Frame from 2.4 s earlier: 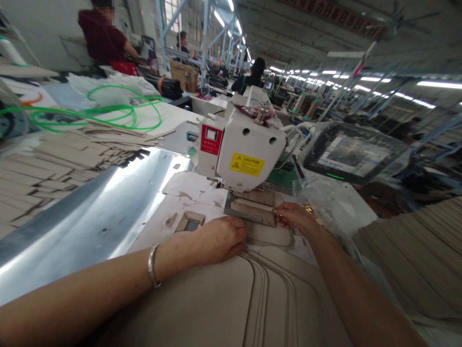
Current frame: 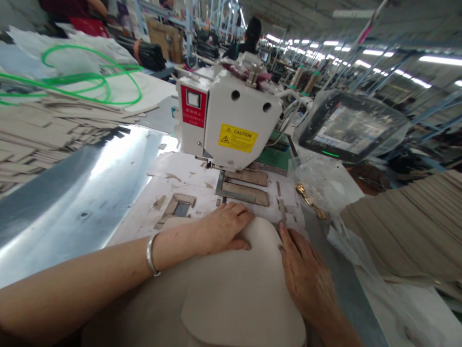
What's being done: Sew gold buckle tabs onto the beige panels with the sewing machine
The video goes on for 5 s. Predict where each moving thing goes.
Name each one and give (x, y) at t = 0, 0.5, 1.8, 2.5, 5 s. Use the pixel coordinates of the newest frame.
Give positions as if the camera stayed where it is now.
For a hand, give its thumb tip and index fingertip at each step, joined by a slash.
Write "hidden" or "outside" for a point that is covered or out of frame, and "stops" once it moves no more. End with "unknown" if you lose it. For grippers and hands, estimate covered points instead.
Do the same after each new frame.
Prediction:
beige rounded panel: (242, 281) (284, 247) (253, 201) (252, 201) (248, 205)
left hand: (249, 248)/(254, 220) (250, 334)/(274, 308) (248, 251)/(235, 216) (248, 252)/(239, 221) (127, 169)/(126, 173)
right hand: (284, 253)/(274, 235) (320, 232)/(307, 228) (276, 179)/(275, 178) (281, 237)/(276, 222) unknown

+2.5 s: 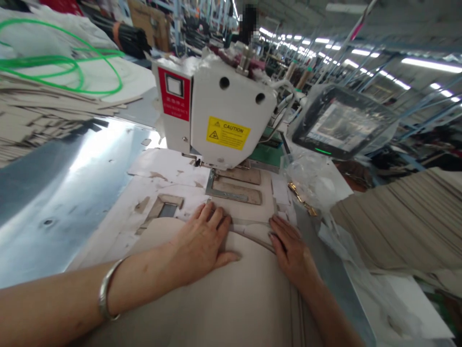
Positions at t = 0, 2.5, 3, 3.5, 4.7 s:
gold buckle: hidden hidden (269, 195) (264, 201) (254, 198)
narrow beige strip: hidden hidden hidden (31, 132) (209, 195)
left hand: (240, 255)/(231, 222) (101, 168)/(100, 173) unknown

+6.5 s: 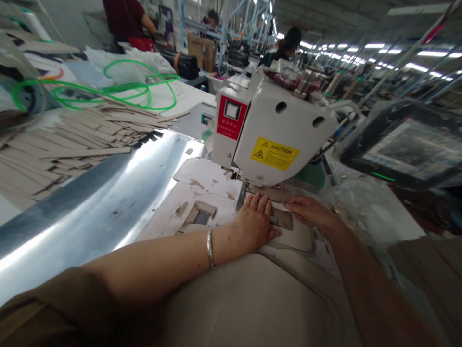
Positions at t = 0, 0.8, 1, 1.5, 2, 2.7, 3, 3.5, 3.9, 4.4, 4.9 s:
beige rounded panel: (280, 229) (280, 229) (280, 229) (280, 229) (280, 229) (280, 229) (280, 229) (280, 229) (256, 224) (230, 212) (252, 216)
gold buckle: (287, 206) (297, 214) (298, 208) (299, 212) (300, 217) (298, 216) (296, 216) (294, 213) (275, 206) (255, 197) (276, 202)
narrow beige strip: (276, 205) (280, 206) (280, 203) (280, 205) (280, 207) (278, 207) (274, 205) (273, 204) (255, 198) (234, 189) (254, 193)
left hand: (279, 232)/(270, 202) (277, 228)/(271, 203) (277, 228)/(271, 203) (277, 228)/(271, 203) (276, 227)/(272, 204) (276, 229)/(271, 208) (260, 223)/(258, 207) (255, 218)/(253, 208) (241, 210)/(234, 203) (221, 192)/(213, 192) (235, 202)/(232, 200)
right hand: (281, 204)/(289, 208) (287, 208)/(297, 212) (291, 203)/(298, 206) (290, 206)/(297, 206) (285, 208)/(295, 210) (288, 210)/(295, 212) (291, 210)/(295, 212) (291, 210)/(293, 213) (274, 203)/(274, 207) (253, 195)/(254, 197) (271, 199)/(272, 202)

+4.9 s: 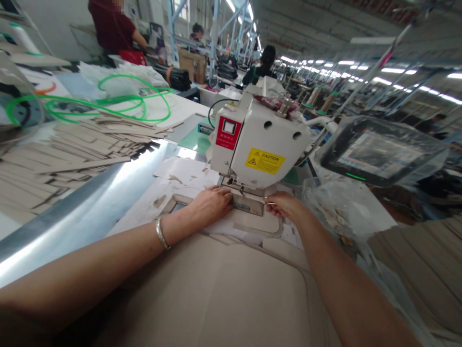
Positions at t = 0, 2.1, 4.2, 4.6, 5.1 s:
beige rounded panel: (227, 294) (253, 329) (271, 219) stops
left hand: (232, 206)/(229, 204) (271, 256)/(268, 258) (270, 270)/(253, 240) (267, 258)/(259, 239) (266, 258)/(263, 238)
right hand: (265, 201)/(266, 204) (364, 326)/(354, 291) (292, 194)/(293, 189) (298, 246)/(291, 227) (299, 250)/(290, 234)

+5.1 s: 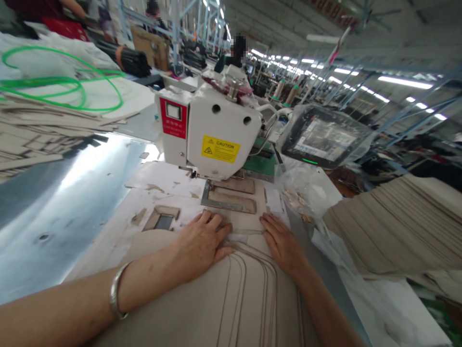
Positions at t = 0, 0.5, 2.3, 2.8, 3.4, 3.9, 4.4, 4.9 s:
beige rounded panel: (234, 207) (234, 208) (233, 218) stops
narrow beige strip: hidden hidden (31, 147) (220, 201) (244, 202) (241, 197) stops
left hand: (232, 248)/(231, 229) (232, 246)/(231, 230) (69, 162)/(81, 160) (234, 214)/(236, 213) (241, 223)/(241, 199) (240, 220)/(237, 196) stops
right hand: (265, 235)/(257, 220) (267, 227)/(262, 220) (254, 201)/(257, 205) (245, 213)/(240, 209) (251, 201)/(255, 207) (248, 195)/(250, 199) (250, 199)/(256, 204) (249, 195)/(256, 195)

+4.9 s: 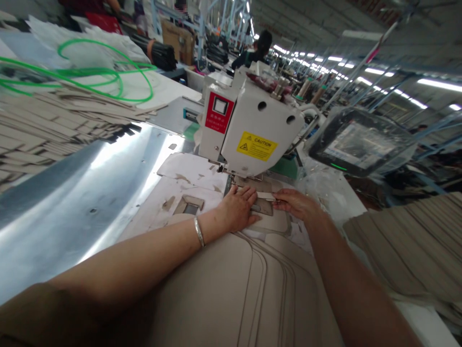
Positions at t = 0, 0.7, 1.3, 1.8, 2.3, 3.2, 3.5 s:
beige rounded panel: (260, 213) (260, 213) (260, 213) (260, 213) (244, 208) (233, 201) (245, 203)
gold buckle: (276, 200) (275, 201) (274, 203) (275, 202) (259, 197) (251, 190) (263, 194)
narrow beige strip: (263, 196) (261, 196) (256, 195) (256, 195) (240, 189) (232, 182) (244, 187)
left hand: (261, 217)/(258, 194) (260, 216)/(258, 194) (252, 215)/(243, 200) (248, 215)/(242, 201) (233, 206)/(224, 195) (224, 198)/(216, 187) (229, 209)/(230, 194)
right hand: (269, 194)/(277, 195) (266, 198)/(275, 198) (270, 197)/(274, 199) (273, 199)/(276, 202) (257, 194)/(260, 197) (249, 188)/(250, 190) (259, 192)/(263, 193)

